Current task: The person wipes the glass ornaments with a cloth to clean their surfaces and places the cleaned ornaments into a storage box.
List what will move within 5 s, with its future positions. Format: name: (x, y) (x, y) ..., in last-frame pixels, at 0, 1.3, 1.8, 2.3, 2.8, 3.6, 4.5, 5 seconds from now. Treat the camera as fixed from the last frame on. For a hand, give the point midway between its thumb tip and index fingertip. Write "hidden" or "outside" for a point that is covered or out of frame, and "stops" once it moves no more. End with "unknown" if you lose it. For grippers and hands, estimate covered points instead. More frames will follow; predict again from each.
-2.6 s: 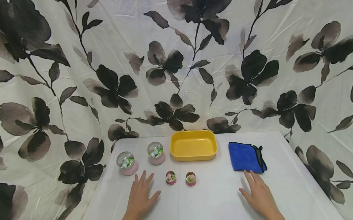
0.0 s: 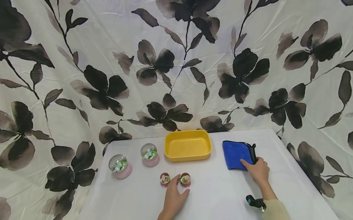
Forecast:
blue cloth with black trim: (239, 155) (239, 155) (239, 155) (242, 154) (239, 159) (237, 163) (219, 172) (209, 178)
right hand: (245, 159) (240, 154) (240, 151) (241, 146) (239, 150) (238, 152) (217, 157) (204, 165)

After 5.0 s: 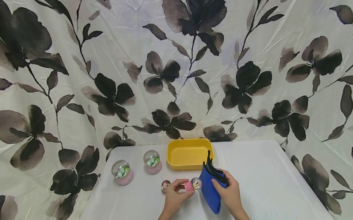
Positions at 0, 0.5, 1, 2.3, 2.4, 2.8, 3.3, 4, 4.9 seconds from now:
blue cloth with black trim: (212, 185) (204, 188) (201, 195) (204, 192) (204, 192) (205, 193) (207, 198) (203, 198) (205, 200)
right hand: (207, 172) (202, 177) (199, 179) (201, 177) (201, 178) (198, 183) (198, 183) (198, 183) (197, 186)

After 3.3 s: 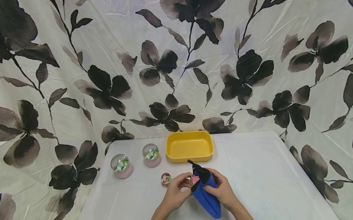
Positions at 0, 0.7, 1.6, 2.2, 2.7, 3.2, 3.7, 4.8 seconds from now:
small snow globe with pink base: (196, 180) (193, 180) (195, 184) (192, 186) (192, 186) stops
left hand: (189, 181) (186, 181) (188, 183) (188, 188) (186, 185) (191, 187) (187, 185) (188, 186)

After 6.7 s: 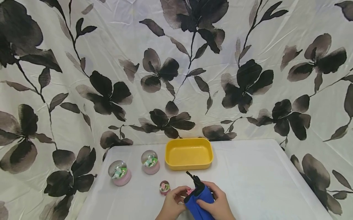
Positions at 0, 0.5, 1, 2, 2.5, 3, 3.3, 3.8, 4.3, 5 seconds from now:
small snow globe with pink base: (189, 192) (189, 195) (186, 185) (186, 185) (183, 183) (182, 188) (184, 188) (187, 191) (192, 191) (187, 192)
left hand: (186, 194) (182, 193) (184, 189) (181, 182) (176, 178) (177, 185) (179, 186) (185, 188) (188, 189) (184, 189)
right hand: (193, 189) (190, 192) (193, 181) (189, 188) (191, 186) (194, 186) (193, 187) (190, 189) (196, 188) (192, 190)

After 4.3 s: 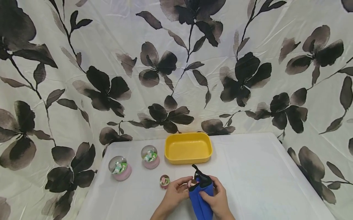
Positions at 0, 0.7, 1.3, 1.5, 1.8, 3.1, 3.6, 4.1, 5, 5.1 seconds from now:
small snow globe with pink base: (192, 184) (187, 185) (189, 186) (190, 187) (189, 188) (190, 191) (186, 195) (187, 192) (185, 189) (186, 189)
left hand: (187, 182) (184, 182) (185, 186) (185, 186) (186, 187) (187, 191) (186, 192) (185, 190) stops
right hand: (196, 181) (191, 183) (191, 184) (192, 183) (192, 184) (193, 187) (192, 185) (191, 188) (191, 178) (191, 179)

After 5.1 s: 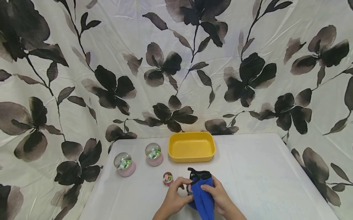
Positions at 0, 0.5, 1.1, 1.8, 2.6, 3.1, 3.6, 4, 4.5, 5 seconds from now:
blue cloth with black trim: (202, 193) (201, 194) (202, 194) (203, 191) (212, 188) (214, 187) (219, 189) (222, 190) (221, 189) (219, 187)
small snow globe with pink base: (190, 189) (188, 186) (191, 185) (191, 184) (194, 166) (194, 147) (198, 141) (201, 140) (202, 143) (203, 141)
left hand: (188, 188) (186, 186) (188, 185) (189, 181) (185, 161) (188, 144) (194, 138) (196, 138) (198, 140) (199, 139)
right hand: (195, 179) (193, 182) (194, 183) (199, 178) (212, 178) (213, 182) (217, 184) (221, 186) (221, 186) (218, 185)

